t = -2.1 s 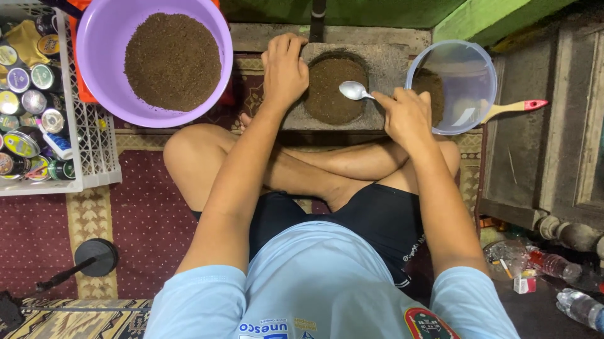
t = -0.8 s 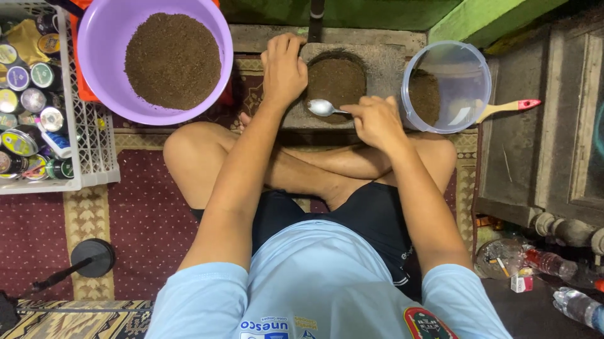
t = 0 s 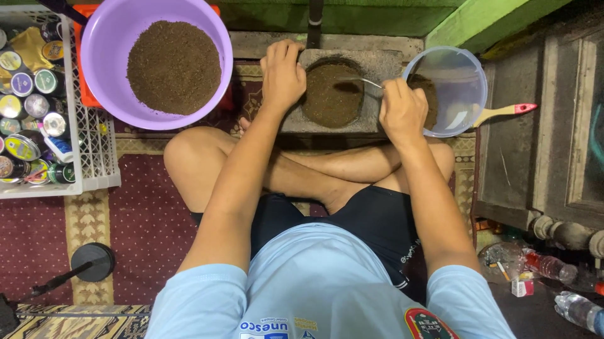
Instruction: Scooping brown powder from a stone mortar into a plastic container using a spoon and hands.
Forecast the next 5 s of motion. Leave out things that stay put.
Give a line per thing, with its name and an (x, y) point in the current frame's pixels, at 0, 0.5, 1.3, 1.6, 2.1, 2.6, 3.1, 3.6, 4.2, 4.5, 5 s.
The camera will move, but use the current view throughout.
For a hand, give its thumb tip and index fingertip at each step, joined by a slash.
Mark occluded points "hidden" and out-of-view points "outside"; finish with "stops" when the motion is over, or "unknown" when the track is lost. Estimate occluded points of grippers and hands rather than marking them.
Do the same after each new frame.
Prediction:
silver metal spoon: (362, 80) (373, 81) (483, 102) (500, 93) (502, 81) (480, 96) (452, 113) (464, 89) (448, 105) (440, 113) hidden
clear plastic container: (444, 91) (444, 91) (441, 93) (453, 88) (455, 84) (454, 87) (456, 86) (450, 91) (449, 88) (447, 90) (441, 90)
left hand: (295, 67)/(302, 49) (296, 68)/(302, 50) (417, 55)/(400, 57) (437, 45)/(420, 55) (436, 42)/(415, 59) (426, 63)/(436, 55) (430, 58)/(434, 58) (427, 76)/(427, 83) (441, 73)/(436, 82) (429, 78)/(425, 82) (442, 69)/(438, 79)
right hand: (390, 95)/(385, 90) (396, 100)/(395, 99) (468, 113)/(468, 115) (484, 112)/(481, 114) (490, 106)/(489, 104) (492, 115)/(497, 114) (467, 114)/(464, 118) (480, 105)/(470, 107) (461, 91)/(452, 98) (455, 117)/(454, 116) (474, 91)/(466, 101)

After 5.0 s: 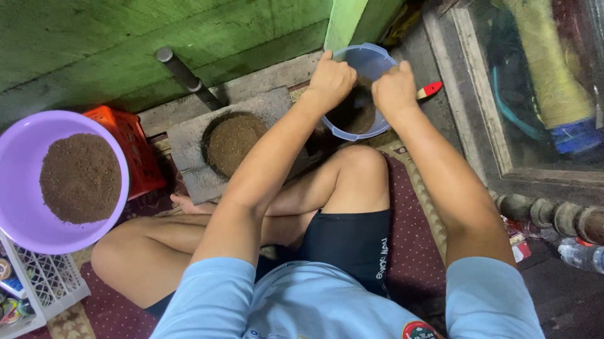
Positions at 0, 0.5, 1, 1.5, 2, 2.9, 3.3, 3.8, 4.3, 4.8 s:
silver metal spoon: hidden hidden hidden (331, 70) (340, 92) (265, 132) (266, 150) (258, 152) (258, 120) (258, 143)
left hand: (346, 76)/(347, 85) (347, 74)/(337, 76) (328, 86)/(329, 93) (314, 78)/(324, 65) (329, 138)/(327, 110) (193, 131)/(177, 112) stops
right hand: (384, 87)/(383, 97) (394, 91)/(389, 72) (372, 109)/(363, 104) (350, 116)/(341, 111) (338, 106)/(331, 106) (291, 154)/(275, 132) (286, 172)/(276, 151) (274, 147)/(275, 147) (265, 100)/(275, 106) (282, 142)/(275, 139)

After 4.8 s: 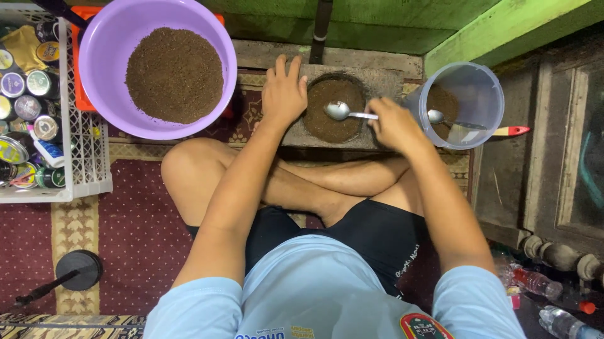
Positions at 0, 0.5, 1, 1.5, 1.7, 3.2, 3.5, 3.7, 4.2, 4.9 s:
silver metal spoon: (351, 114) (356, 100) (345, 130) (357, 105) (353, 103) (339, 125) (333, 122) (330, 121) (332, 108) (351, 107)
right hand: (374, 122)/(369, 116) (375, 124)/(361, 102) (374, 138)/(353, 127) (387, 114)/(366, 104) (380, 112)/(363, 100) (372, 121)/(347, 122) (365, 120)/(342, 118) (363, 120)/(340, 116) (362, 115)/(340, 108) (379, 126)/(363, 108)

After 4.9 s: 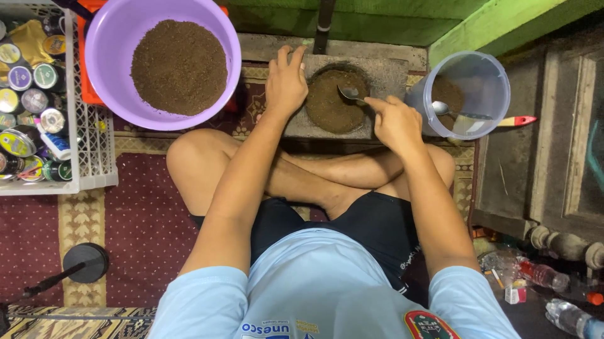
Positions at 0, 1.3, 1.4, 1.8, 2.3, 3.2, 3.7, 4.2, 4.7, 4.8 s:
silver metal spoon: (355, 97) (363, 94) (364, 97) (350, 112) (363, 101) (350, 97) (347, 100) (353, 112) (359, 104) (361, 107)
right hand: (383, 116)/(367, 98) (385, 120)/(370, 98) (384, 125)/(370, 102) (377, 135)/(359, 114) (389, 124)/(373, 105) (377, 115)/(360, 99) (374, 115)/(357, 102) (382, 114)/(363, 111) (384, 84)/(369, 93) (381, 85)/(368, 95)

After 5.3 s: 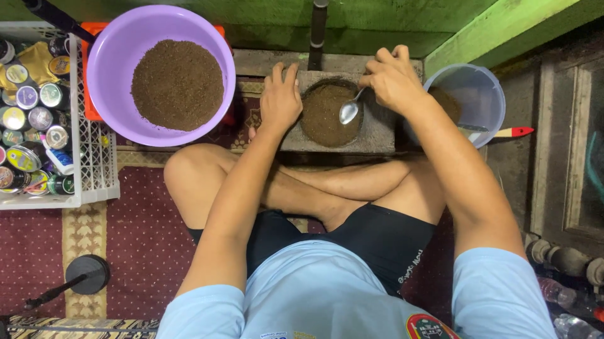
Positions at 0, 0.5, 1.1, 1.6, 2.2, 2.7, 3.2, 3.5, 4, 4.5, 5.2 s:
silver metal spoon: (355, 103) (355, 104) (347, 132) (320, 111) (318, 123) (318, 122) (339, 100) (357, 107) (349, 121) (346, 124) (351, 123)
left hand: (295, 83)/(294, 65) (295, 83)/(296, 66) (295, 82)/(296, 65) (291, 79)/(293, 59) (282, 99)/(268, 81) (280, 93)/(272, 82) stops
right hand: (374, 84)/(361, 85) (381, 91)/(370, 93) (371, 121)/(360, 124) (345, 125)/(333, 110) (336, 141)/(324, 130) (341, 135)/(327, 126) (360, 115)/(346, 104) (374, 125)/(362, 112) (372, 140)/(358, 128) (373, 133)/(356, 127) (377, 131)/(364, 126)

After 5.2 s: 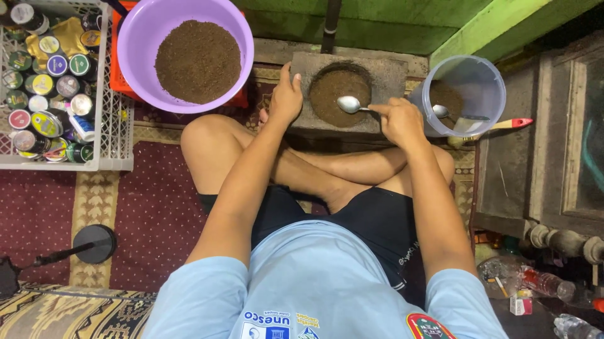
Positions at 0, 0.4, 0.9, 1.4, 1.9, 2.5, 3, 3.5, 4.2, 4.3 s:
silver metal spoon: (360, 107) (351, 106) (347, 104) (340, 95) (342, 97) (364, 106) (347, 93) (340, 94) (333, 109) (338, 112)
left hand: (296, 75)/(288, 65) (307, 81)/(287, 66) (310, 83)/(288, 66) (305, 79)/(288, 66) stops
right hand: (384, 114)/(371, 110) (375, 113)/(364, 110) (371, 109)/(358, 106) (364, 104)/(352, 100) (367, 107)/(351, 97) (383, 121)/(369, 111) (371, 105)/(355, 96) (363, 106)/(348, 97) (361, 115)/(340, 108) (367, 115)/(347, 112)

